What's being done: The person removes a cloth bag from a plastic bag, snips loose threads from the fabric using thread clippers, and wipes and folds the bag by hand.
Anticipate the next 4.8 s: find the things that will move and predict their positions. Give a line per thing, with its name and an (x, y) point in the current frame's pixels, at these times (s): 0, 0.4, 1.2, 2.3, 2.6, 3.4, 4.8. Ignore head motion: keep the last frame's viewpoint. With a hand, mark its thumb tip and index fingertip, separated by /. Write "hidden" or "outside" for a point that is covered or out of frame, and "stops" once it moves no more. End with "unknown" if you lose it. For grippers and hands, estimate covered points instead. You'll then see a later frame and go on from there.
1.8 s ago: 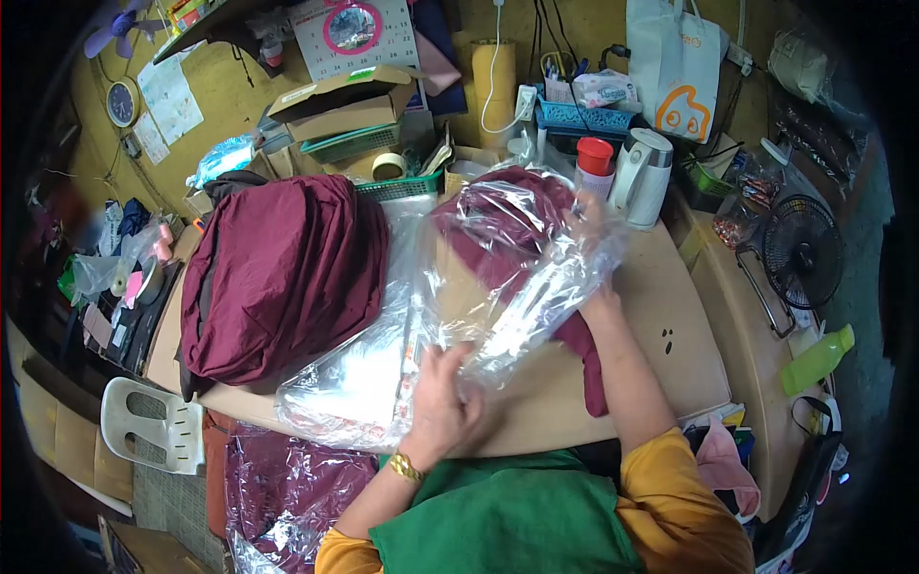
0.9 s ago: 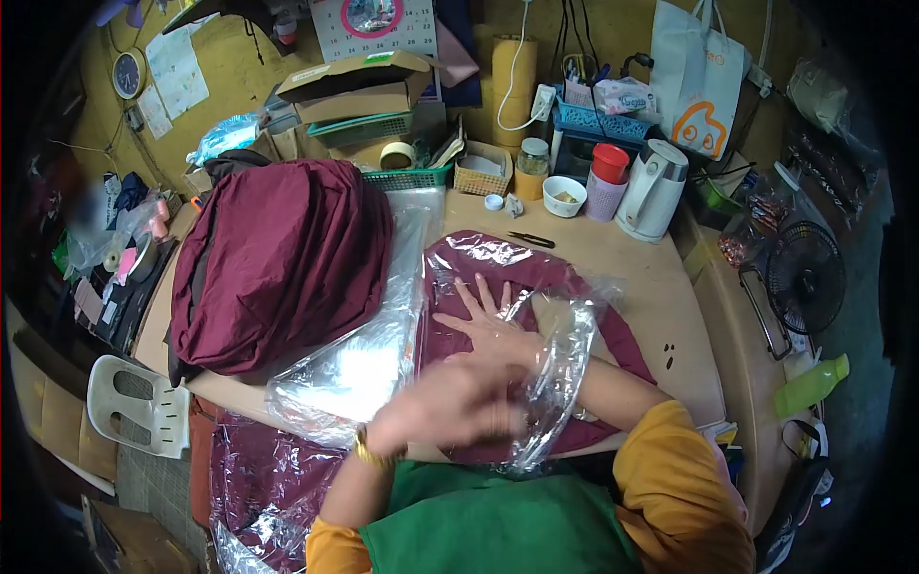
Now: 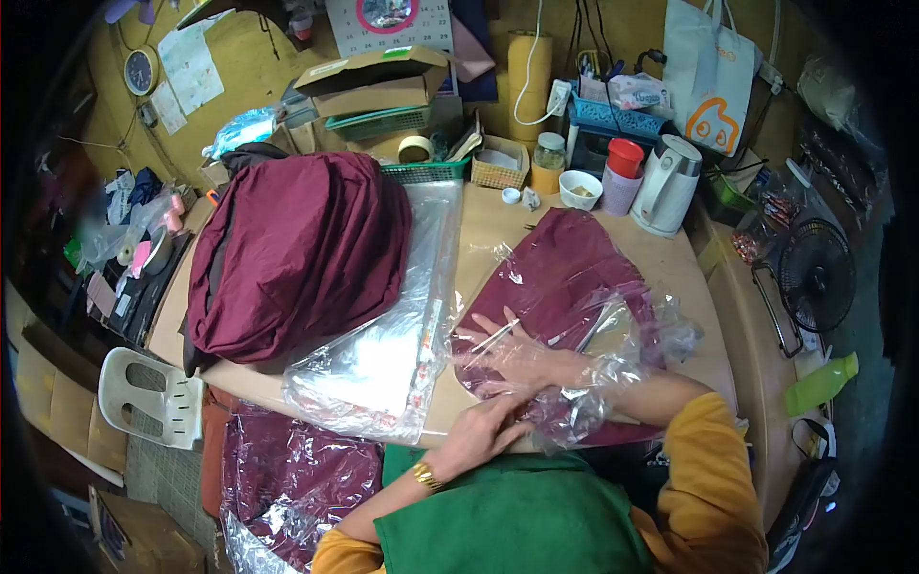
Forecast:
maroon cloth shoulder bag: (553, 309) (531, 298) (511, 325) (465, 240) (453, 344) (463, 351) (460, 339)
clear plastic bag: (574, 333) (564, 321) (552, 332) (541, 230) (531, 339) (532, 349) (520, 342)
left hand: (533, 432)/(528, 395) (595, 460)/(598, 455) (528, 425)/(546, 408) (364, 274)/(375, 273) (382, 400)/(371, 399) (414, 233)/(380, 228) unknown
right hand: (484, 389)/(457, 360) (444, 333)/(441, 289) (484, 385)/(452, 344) (720, 186)/(709, 202) (687, 357)/(688, 361) (624, 265)/(643, 259) (652, 311)/(663, 318)

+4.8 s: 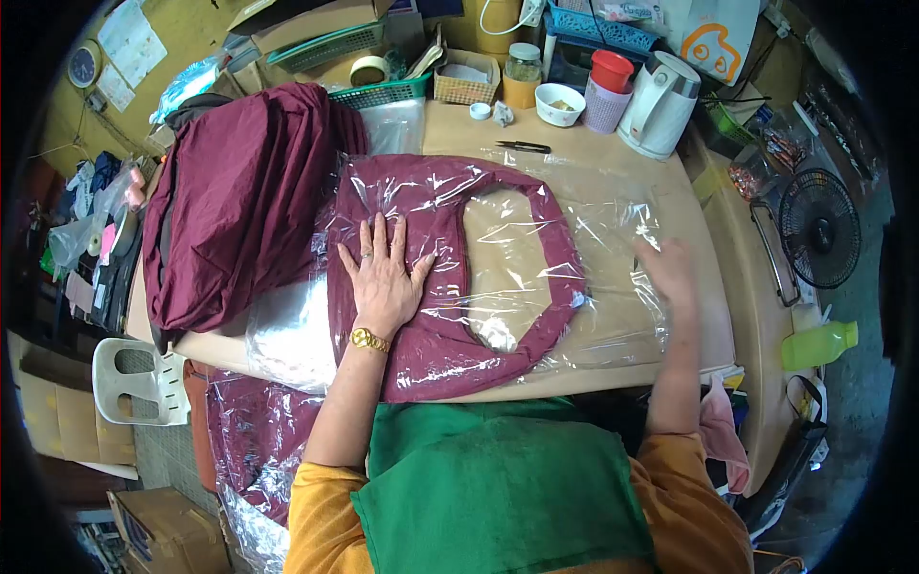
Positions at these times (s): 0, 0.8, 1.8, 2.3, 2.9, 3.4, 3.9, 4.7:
maroon cloth shoulder bag: (428, 273) (439, 185) (416, 291) (415, 286) (415, 286) (418, 291) (421, 298) (444, 298)
clear plastic bag: (495, 273) (499, 160) (502, 268) (488, 271) (483, 259) (466, 261) (471, 268) (480, 274)

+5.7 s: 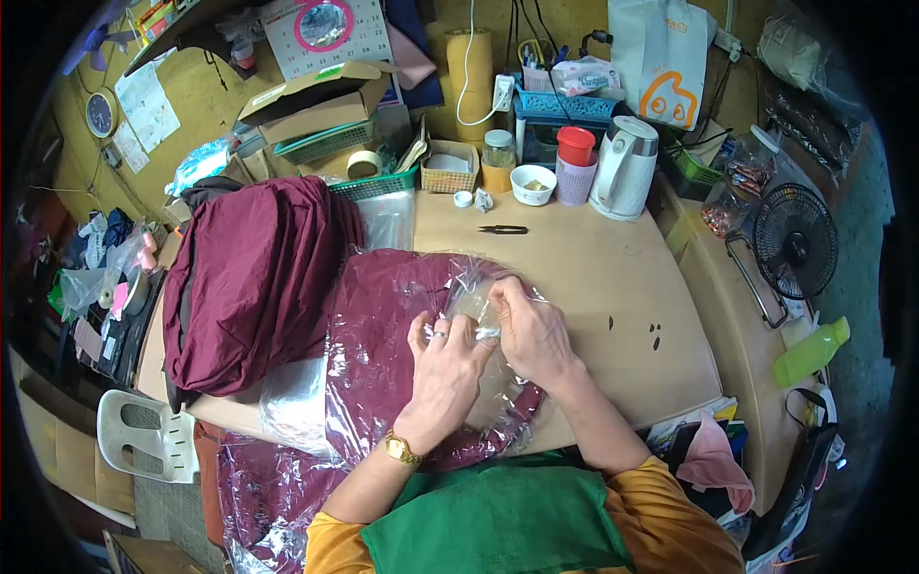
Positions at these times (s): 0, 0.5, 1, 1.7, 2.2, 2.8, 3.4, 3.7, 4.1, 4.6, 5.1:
maroon cloth shoulder bag: (402, 352) (402, 352) (402, 352) (402, 352) (402, 352) (402, 352) (402, 352) (402, 352) (402, 352) (425, 343) (424, 345)
clear plastic bag: (435, 356) (434, 355) (430, 353) (430, 357) (428, 356) (427, 356) (427, 356) (429, 357) (427, 357) (466, 355) (457, 355)
left hand: (466, 357)/(487, 341) (482, 343)/(480, 336) (470, 362)/(456, 364) (506, 360)/(481, 335) (501, 362)/(493, 337) (487, 362)/(491, 348) (493, 367)/(488, 352) (489, 363)/(488, 349) (497, 361)/(496, 357) (428, 364)/(399, 335) (430, 368)/(404, 336)
right hand: (491, 304)/(498, 291) (483, 304)/(485, 295) (477, 359)/(475, 348) (489, 340)/(491, 344) (501, 343)/(498, 342) (496, 366)/(500, 363) (505, 356)/(501, 344) (503, 360)/(500, 365) (511, 353)/(506, 358) (567, 354)/(582, 357) (545, 350)/(543, 342)

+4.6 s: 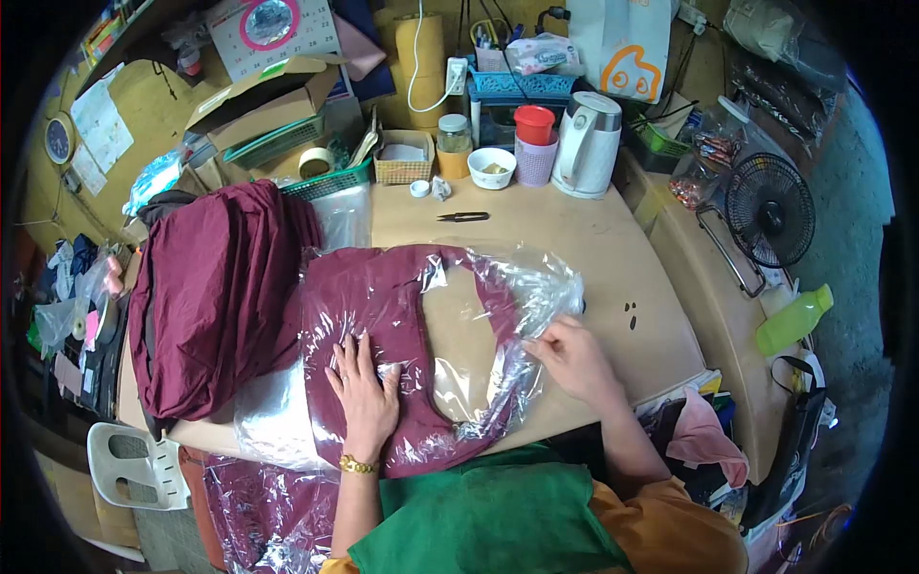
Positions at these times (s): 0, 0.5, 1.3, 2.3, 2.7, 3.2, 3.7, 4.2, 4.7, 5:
maroon cloth shoulder bag: (388, 347) (391, 346) (391, 346) (386, 351) (502, 305) (500, 335) stops
clear plastic bag: (435, 352) (426, 352) (442, 343) (449, 341) (479, 220) (433, 333) (425, 347) (442, 362) (433, 363) (424, 362)
right hand: (539, 344)/(555, 346) (516, 341)/(514, 333) (549, 230)/(551, 225) (573, 272)/(566, 270) (579, 273)/(578, 247) (560, 308)/(585, 255) (477, 259)/(489, 247) (468, 283)/(472, 249) stops

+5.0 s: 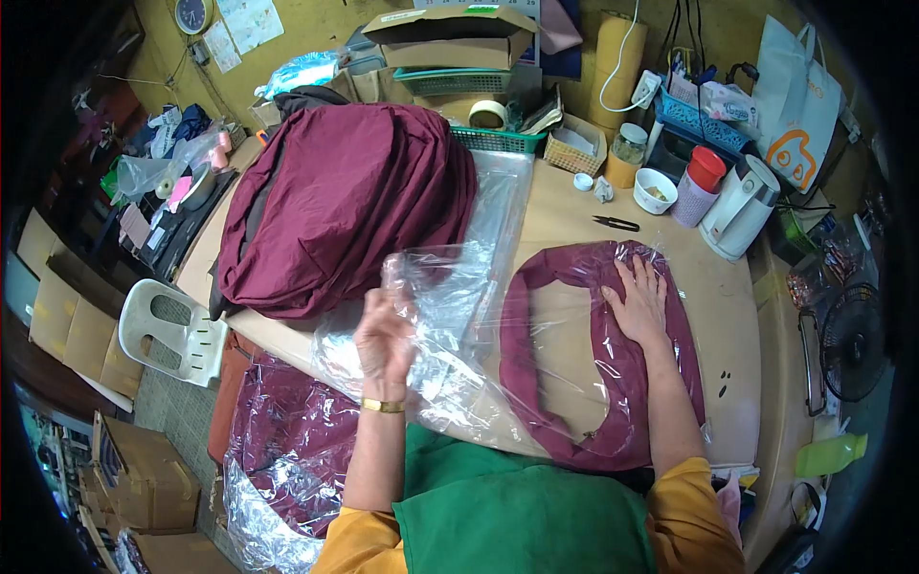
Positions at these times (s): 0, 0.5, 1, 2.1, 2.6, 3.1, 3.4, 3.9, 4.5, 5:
maroon cloth shoulder bag: (622, 356) (622, 356) (622, 356) (257, 454) (300, 442) (286, 464) stops
clear plastic bag: (546, 352) (537, 347) (556, 352) (256, 472) (298, 458) (280, 477) stops
black thread clippers: (616, 222) (616, 222) (616, 222) (616, 222) (616, 222) (616, 222) (608, 232) (647, 287) (609, 302) (484, 304)
maroon cloth bag with dark lining: (342, 204) (342, 204) (342, 204) (342, 204) (342, 204) (342, 204) (342, 197) (476, 299) (564, 363) (568, 366)
left hand: (379, 311)/(378, 291) (407, 375)/(383, 338) (464, 337)/(440, 299) (220, 538)/(223, 538) (284, 515)/(267, 513) (283, 327)/(242, 289) (299, 211)/(290, 234) (604, 393)/(599, 337) (415, 317)/(394, 308) (455, 345)/(438, 310)
right hand: (608, 290)/(622, 261) (610, 285)/(626, 258) (614, 276)/(630, 251) (292, 417)/(281, 398) (359, 478)/(336, 444) (609, 227)/(612, 211) (614, 239)/(622, 232) (607, 280)/(585, 281) (592, 309)/(585, 301) (457, 329)/(457, 316)

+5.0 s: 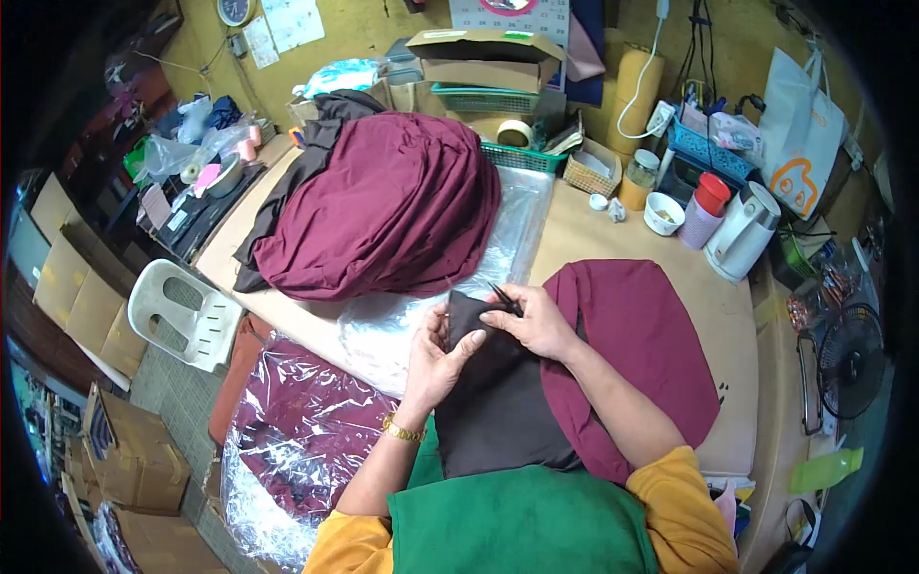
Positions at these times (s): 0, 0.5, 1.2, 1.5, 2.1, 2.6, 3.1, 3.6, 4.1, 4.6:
black thread clippers: (505, 298) (502, 319) (498, 310) (484, 327) (485, 329) (532, 303) (542, 296) (528, 291) (490, 317) (529, 302)
left hand: (481, 328)/(466, 298) (454, 329)/(460, 322) (441, 320)/(456, 330) (447, 318)/(462, 325) (462, 328)/(472, 332) (449, 317)/(440, 284) (464, 311)/(466, 323) (441, 312)/(457, 330) (449, 324)/(462, 337) (456, 319)/(433, 278)
right hand: (482, 316)/(482, 306) (474, 318)/(473, 316) (483, 322)/(491, 296) (493, 339)/(494, 312) (501, 338)/(499, 322) (505, 315)/(514, 318) (514, 305)/(525, 310) (512, 308)/(525, 291) (501, 327)/(503, 310) (501, 312)/(519, 314)

